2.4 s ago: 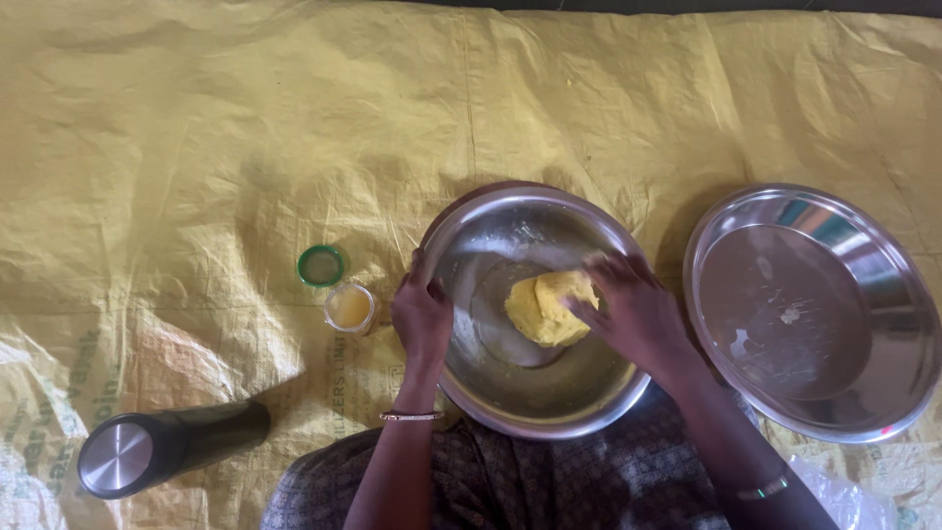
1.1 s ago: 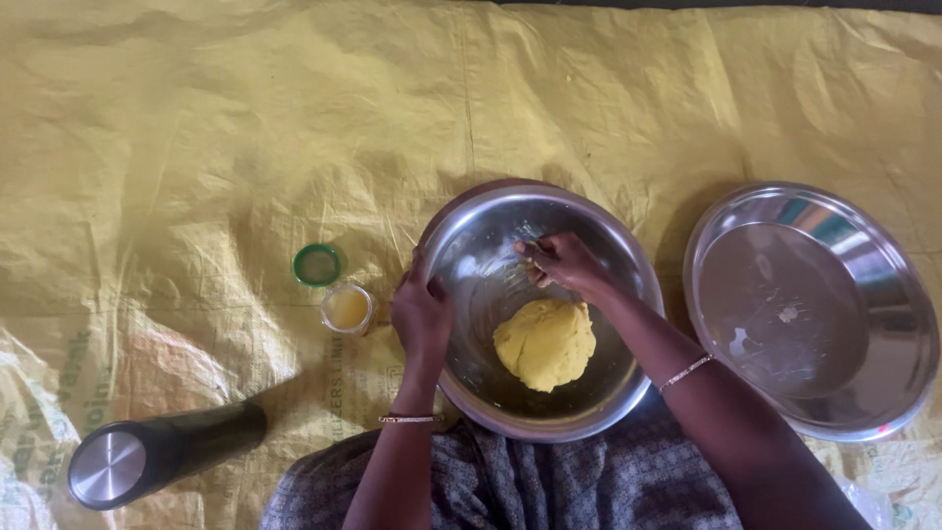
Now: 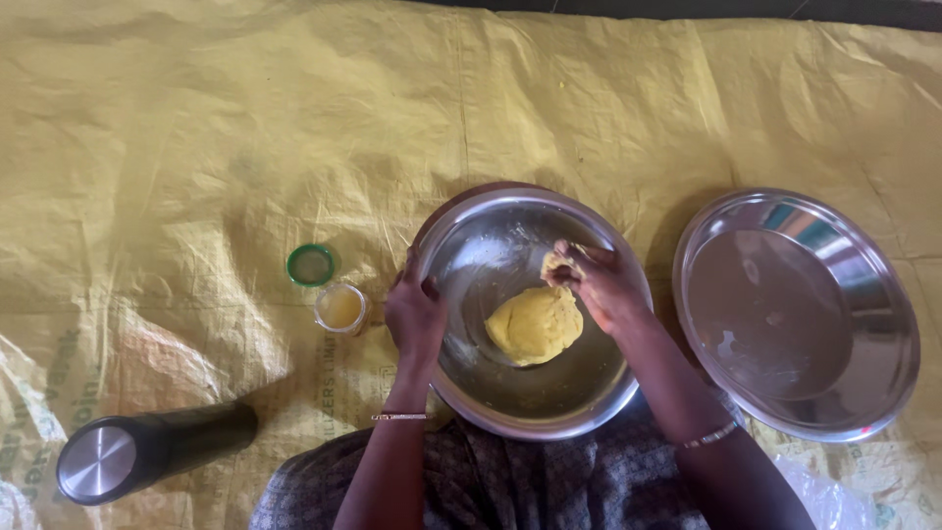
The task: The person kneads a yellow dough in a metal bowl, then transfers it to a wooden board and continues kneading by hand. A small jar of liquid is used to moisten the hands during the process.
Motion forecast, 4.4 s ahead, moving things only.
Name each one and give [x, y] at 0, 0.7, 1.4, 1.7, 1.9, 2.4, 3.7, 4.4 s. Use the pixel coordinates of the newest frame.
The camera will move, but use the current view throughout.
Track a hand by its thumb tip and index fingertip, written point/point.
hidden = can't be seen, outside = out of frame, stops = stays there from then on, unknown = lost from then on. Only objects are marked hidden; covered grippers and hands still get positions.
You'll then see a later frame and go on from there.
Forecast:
right hand: [563, 247]/[557, 253] [583, 287]/[572, 291] [577, 296]/[576, 296] [605, 281]/[578, 285] [586, 294]/[571, 284] [570, 300]/[566, 295] [536, 384]/[549, 322] [579, 299]/[581, 302]

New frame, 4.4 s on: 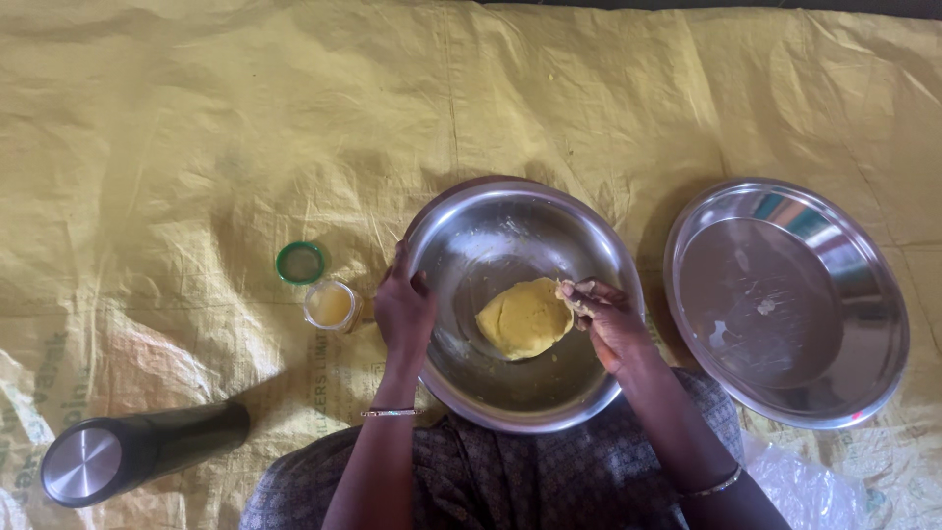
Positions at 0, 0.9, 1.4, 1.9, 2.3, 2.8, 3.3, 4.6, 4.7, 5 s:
yellow dough ball: [525, 318] [524, 318] [525, 318] [525, 318] [525, 319] [525, 316] [525, 316] [519, 318] [515, 315] [516, 282]
right hand: [569, 291]/[571, 295] [551, 322]/[536, 307] [569, 301]/[570, 298] [600, 282]/[566, 282] [555, 345]/[556, 303] [569, 289]/[565, 295] [568, 296]/[572, 291] [532, 372]/[494, 300] [522, 375]/[479, 318] [490, 293]/[492, 242]

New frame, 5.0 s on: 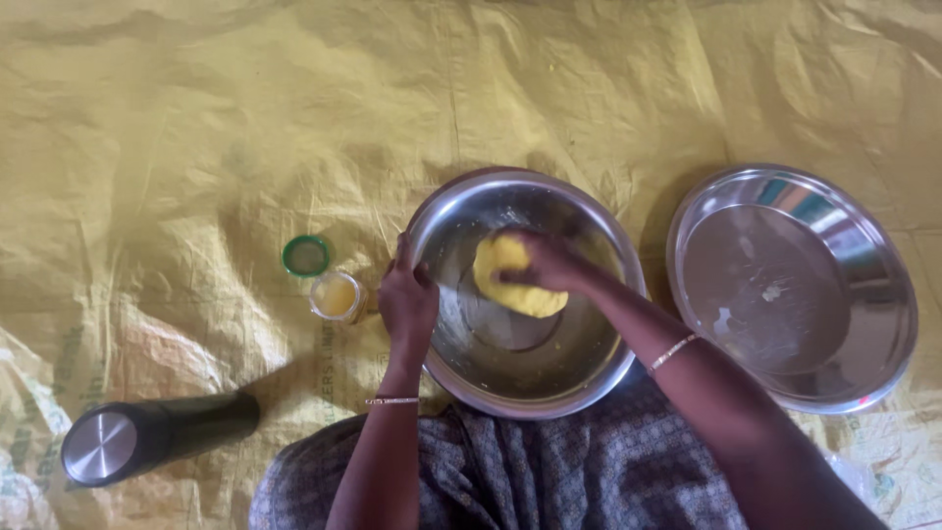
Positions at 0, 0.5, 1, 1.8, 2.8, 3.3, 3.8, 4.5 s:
yellow dough ball: [520, 274] [505, 269] [559, 273] [518, 264] [511, 265] [510, 265] [523, 336] [542, 276]
left hand: [422, 266]/[402, 229] [429, 266]/[409, 231] [422, 272]/[404, 237] [423, 268]/[406, 232] [425, 270]/[405, 233] [424, 268]/[406, 233] [424, 272]/[404, 236] [435, 303]/[430, 300]
right hand: [493, 285]/[495, 235] [467, 297]/[471, 244] [553, 291]/[583, 239] [562, 322]/[559, 322] [499, 316]/[512, 277] [494, 222]/[495, 221] [524, 372]/[500, 312] [541, 260]/[544, 239]

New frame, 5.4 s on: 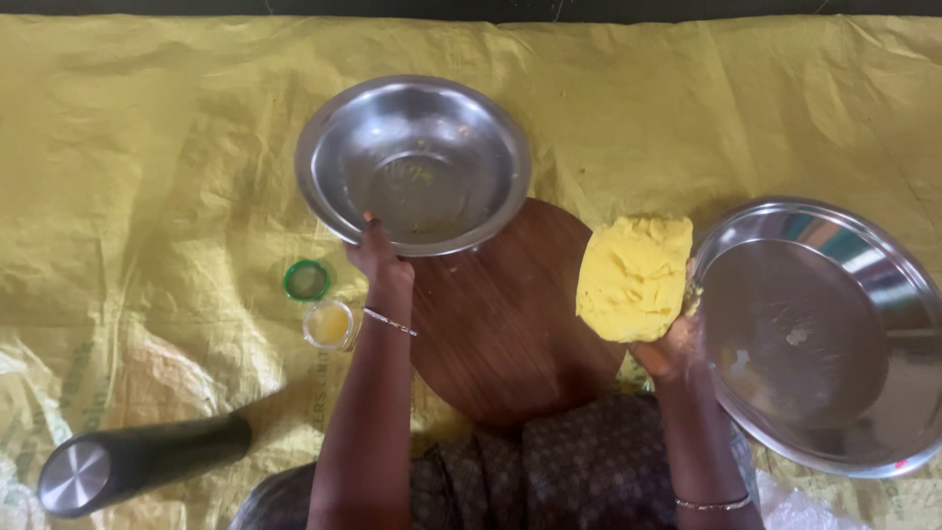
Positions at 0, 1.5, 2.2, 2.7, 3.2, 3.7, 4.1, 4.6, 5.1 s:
yellow dough ball: [634, 278] [546, 309] [546, 309] [546, 309] [546, 309] [524, 285] [540, 242] [522, 334] [502, 345]
steel mixing bowl: [412, 165] [384, 154] stops
left hand: [371, 214]/[357, 210] [435, 199]/[429, 131] [505, 134]/[515, 70] [496, 112]/[484, 69] [715, 473]/[701, 403] [450, 348]/[410, 296] [444, 363]/[418, 310] [452, 376]/[427, 331] [446, 354]/[422, 300]
right hand: [694, 265]/[634, 238] [545, 305]/[530, 271] [523, 435]/[460, 388] [576, 352]/[513, 294] [785, 119]/[741, 86] [496, 314]/[503, 254] [509, 217]/[517, 214] [523, 412]/[505, 375] [510, 302]/[524, 294]

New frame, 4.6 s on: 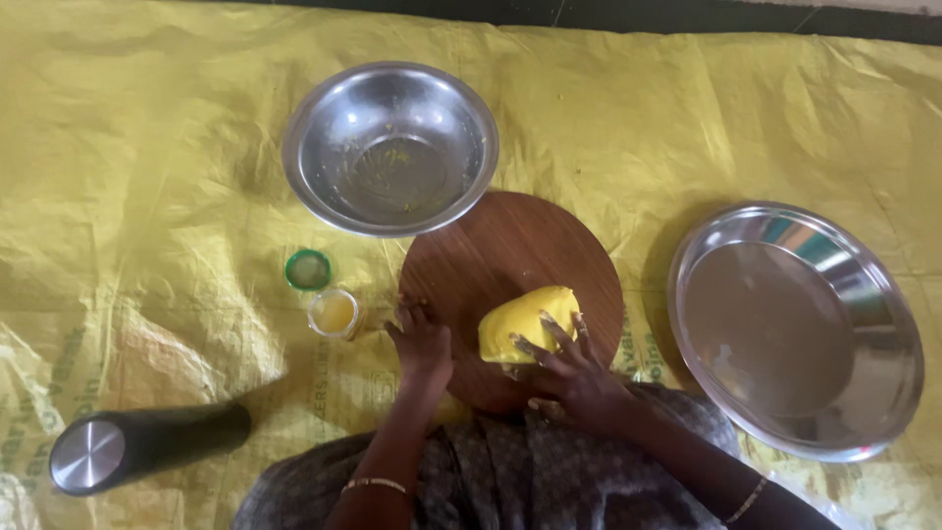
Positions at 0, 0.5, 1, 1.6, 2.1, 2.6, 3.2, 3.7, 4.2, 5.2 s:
yellow dough ball: [528, 324] [510, 334] [518, 309] [521, 309] [517, 250] [536, 275] [543, 272] [500, 295] [502, 296] [501, 303]
small clear jar of yellow liquid: [336, 314] [336, 314] [336, 314] [336, 314] [336, 314] [336, 314] [340, 306] [389, 285] [431, 270] [478, 270]
left hand: [454, 366]/[429, 323] [448, 345]/[424, 293] [442, 337]/[425, 299] [444, 337]/[427, 298] [441, 342]/[426, 301] [448, 337]/[427, 295] [360, 319]/[308, 297] [409, 299]/[361, 264] [451, 300]/[390, 243] [473, 295]/[482, 236]
right hand: [528, 398]/[511, 362] [515, 294]/[528, 286] [502, 250]/[517, 267] [493, 343]/[528, 271] [488, 214]/[501, 227] [522, 309]/[530, 265] [549, 227]/[559, 205] [438, 332]/[446, 286] [494, 316]/[481, 287] [544, 282]/[519, 277]

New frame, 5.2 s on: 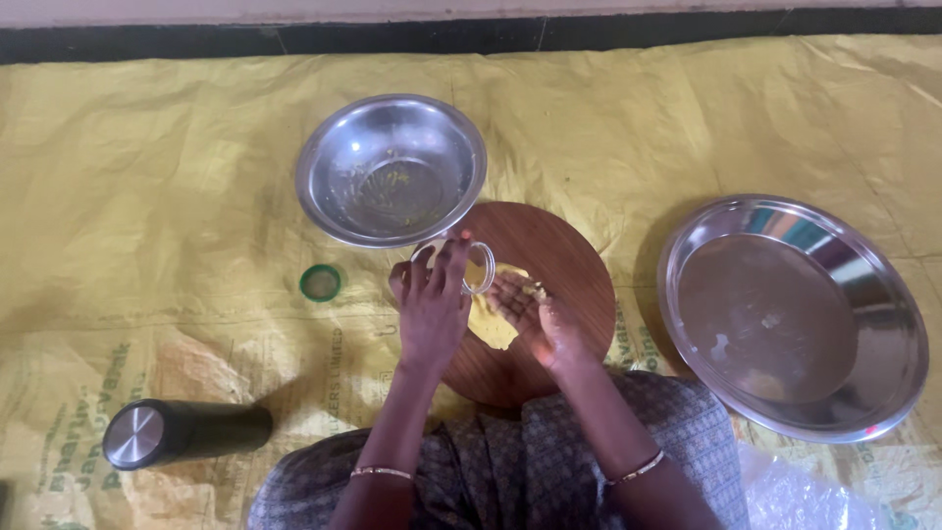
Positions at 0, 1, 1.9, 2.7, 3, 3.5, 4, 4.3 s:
yellow dough ball: [499, 306] [499, 306] [499, 306] [499, 306] [499, 306] [499, 306] [494, 297] [497, 281]
small clear jar of yellow liquid: [462, 266] [473, 228] [489, 232] [358, 316] [358, 317] [355, 327] stops
left hand: [460, 290]/[460, 233] [471, 273]/[518, 208] [486, 263]/[489, 193] [380, 330]/[328, 277] [379, 335]/[331, 282] [394, 339]/[328, 286] [453, 359]/[428, 316] [448, 365]/[429, 325]
right hand: [528, 277]/[506, 275] [528, 265]/[511, 259] [546, 264]/[523, 262] [548, 257]/[535, 260] [525, 261]/[512, 256] [527, 257]/[519, 247] [460, 351]/[435, 299] [459, 286]/[462, 246]

